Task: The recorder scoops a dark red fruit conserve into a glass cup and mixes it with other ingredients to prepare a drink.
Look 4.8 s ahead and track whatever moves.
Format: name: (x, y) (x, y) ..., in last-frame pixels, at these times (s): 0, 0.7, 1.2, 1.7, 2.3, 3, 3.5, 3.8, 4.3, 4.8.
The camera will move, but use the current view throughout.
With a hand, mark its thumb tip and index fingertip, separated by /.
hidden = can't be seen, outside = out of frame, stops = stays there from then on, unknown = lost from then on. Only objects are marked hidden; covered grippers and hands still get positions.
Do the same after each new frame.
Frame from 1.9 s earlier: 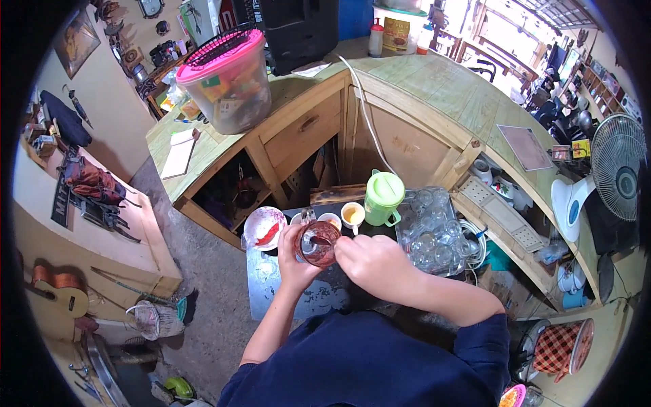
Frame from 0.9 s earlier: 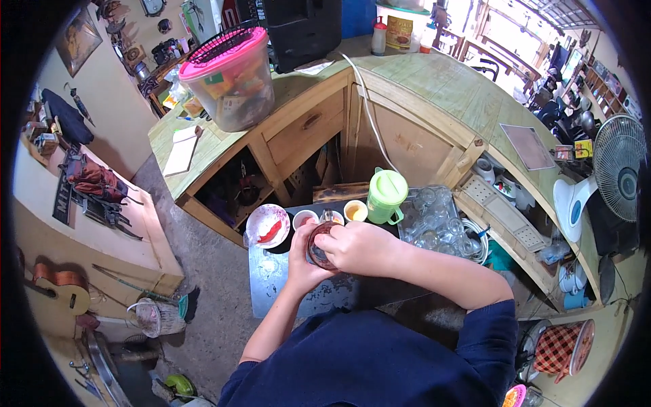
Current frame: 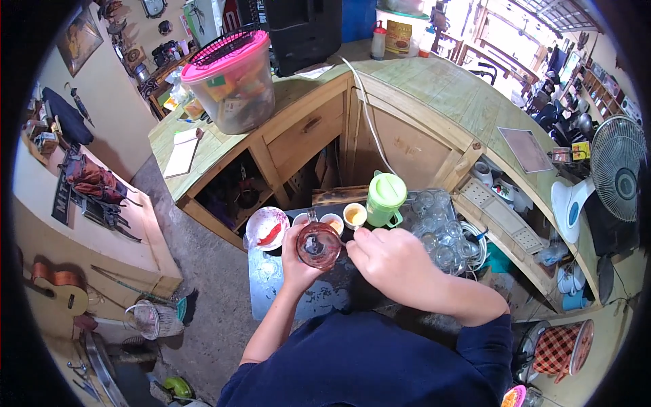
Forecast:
clear glass mug with red conserve: (318, 245) (319, 249) (316, 252) (322, 249) (324, 246) (309, 235) (311, 237) (309, 238) (317, 240) (321, 244)
metal spoon: (344, 243) (322, 243) (320, 252) (335, 254) (343, 260) (353, 260) (364, 251) (372, 263) (356, 259) (359, 254)
left hand: (339, 260)/(306, 227) (333, 255)/(307, 229) (330, 255)/(303, 230) (327, 255)/(312, 228) (322, 251)/(315, 226) (319, 248)/(290, 220) (319, 250)/(294, 222) (310, 251)/(292, 222) (314, 250)/(305, 223) (319, 253)/(313, 227)
right hand: (361, 259)/(359, 250) (325, 260)/(331, 262) (333, 261)/(336, 258) (346, 264)/(349, 262) (350, 270)/(353, 265) (375, 272)/(370, 265) (385, 262)/(382, 255) (391, 270)/(388, 265) (376, 265)/(371, 260) (376, 250)/(366, 254)

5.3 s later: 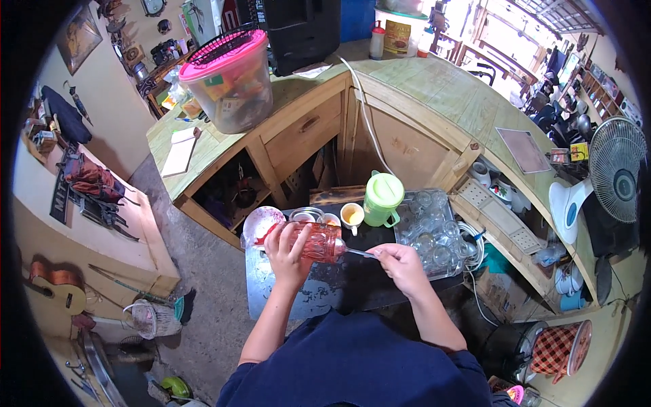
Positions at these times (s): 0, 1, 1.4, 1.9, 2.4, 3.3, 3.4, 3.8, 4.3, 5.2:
clear glass mug with red conserve: (316, 242) (322, 243) (324, 244) (315, 245) (318, 254) (332, 270) stops
metal spoon: (358, 252) (352, 252) (358, 233) (368, 224) (378, 234) (386, 245) (385, 243) (383, 241) (373, 244) (335, 251)
white mug with pink powder: (303, 219) (303, 219) (303, 219) (303, 219) (303, 219) (303, 219) (303, 219) (303, 219) (300, 238) (298, 241)
left hand: (310, 250)/(308, 227) (329, 262)/(309, 227) (325, 263)/(309, 228) (325, 264)/(300, 233) (331, 272)/(309, 240) (331, 285)/(320, 260) (318, 278)/(309, 262) (304, 243)/(309, 245) (296, 252)/(302, 265) (306, 256)/(298, 270)
right hand: (374, 253)/(366, 255) (372, 261)/(370, 256) (374, 248)/(367, 238) (384, 238)/(384, 230) (399, 244)/(393, 251) (397, 253)/(392, 256) (400, 250)/(394, 254) (404, 245)/(395, 251) (392, 249)/(386, 252) (345, 266)/(346, 259)

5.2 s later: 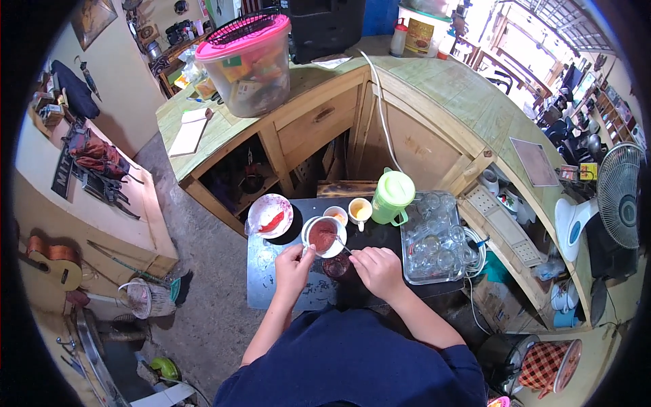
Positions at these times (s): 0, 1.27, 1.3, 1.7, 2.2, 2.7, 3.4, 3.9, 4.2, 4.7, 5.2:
metal spoon: (343, 245) (353, 244) (353, 244) (361, 256) (351, 268) (351, 252) (339, 257) (349, 253) (357, 251) (345, 267) (340, 264)
white mug with pink powder: (324, 236) (323, 237) (322, 237) (305, 242) (300, 240) (317, 243) (327, 243) (325, 244) (315, 243) (301, 234) (308, 220)
left hand: (312, 247)/(303, 262) (310, 248)/(309, 262) (310, 247)/(309, 262) (294, 251)/(294, 267) (290, 251)/(291, 267) (305, 255)/(300, 270) (315, 255)/(309, 266) (314, 255)/(306, 267) (302, 252)/(300, 267) (291, 242)/(298, 256) (303, 231)/(309, 242)
right hand: (351, 261)/(354, 254) (377, 240)/(368, 250) (378, 240)/(368, 251) (383, 252)/(376, 263) (358, 277)/(360, 276) (369, 258)/(368, 262) (353, 265)/(353, 264) (369, 247)/(362, 257) (381, 246)/(374, 255) (350, 272)/(354, 270) (347, 270)/(351, 269)

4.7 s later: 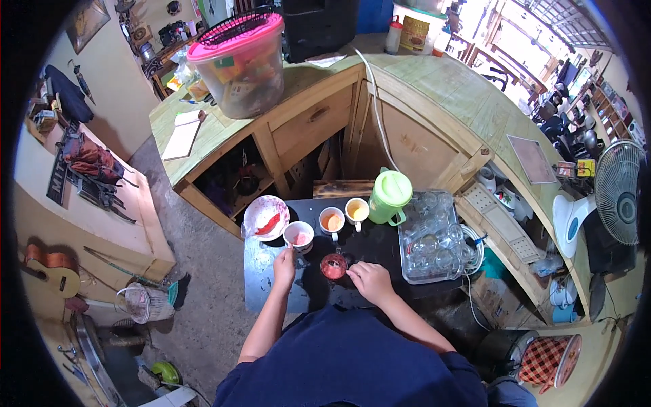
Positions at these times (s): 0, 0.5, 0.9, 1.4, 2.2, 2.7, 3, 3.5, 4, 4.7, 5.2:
metal spoon: (344, 269) (339, 265) (338, 268) (328, 268) (323, 267) (320, 262) (320, 262) (323, 263) stops
white mug with pink powder: (298, 236) (305, 222) stops
green plastic pitcher with lid: (390, 196) (390, 196) (390, 196) (390, 196) (393, 220) (383, 262) (371, 267) stops
left hand: (289, 244)/(296, 258) (300, 232)/(306, 243) (311, 251)/(308, 239) (326, 270)/(323, 269) (322, 270)/(322, 266) (319, 266)/(319, 261) (319, 268)/(317, 263) (323, 268)/(319, 264) stops
right hand: (348, 274)/(353, 272) (345, 271)/(349, 270) (342, 268)/(348, 266) (386, 215)/(405, 210) (399, 221)/(403, 218) (390, 265)/(393, 254) (376, 272)/(386, 253) (370, 274)/(386, 253) (370, 275)/(384, 254) stops

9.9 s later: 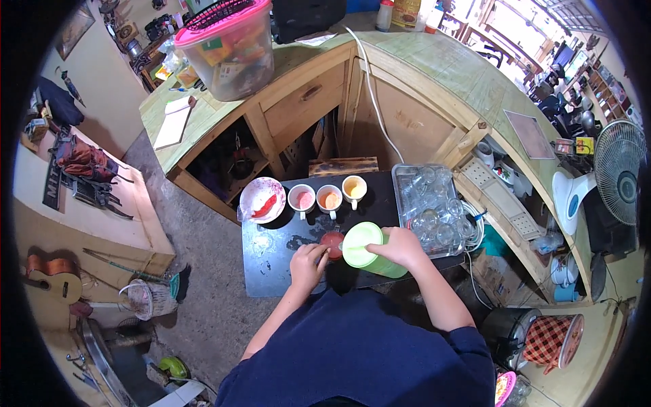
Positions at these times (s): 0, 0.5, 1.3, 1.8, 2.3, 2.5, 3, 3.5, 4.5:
green plastic pitcher with lid: (371, 250) (385, 226) (385, 175) stops
left hand: (328, 253)/(325, 249) (327, 252)/(326, 247) (329, 254)/(325, 249) (333, 250)/(331, 246) (329, 270)/(323, 230) (332, 267)/(329, 233) (344, 268)/(331, 237) (344, 267)/(330, 242) (351, 258)/(327, 217)
right hand: (368, 251)/(383, 242) (396, 224)/(396, 223) (390, 175)/(397, 174) (341, 252)/(341, 240) (339, 248)/(340, 245) (340, 249)/(341, 247) (340, 248)/(339, 246) (338, 252)/(337, 249) (335, 243)/(328, 237)

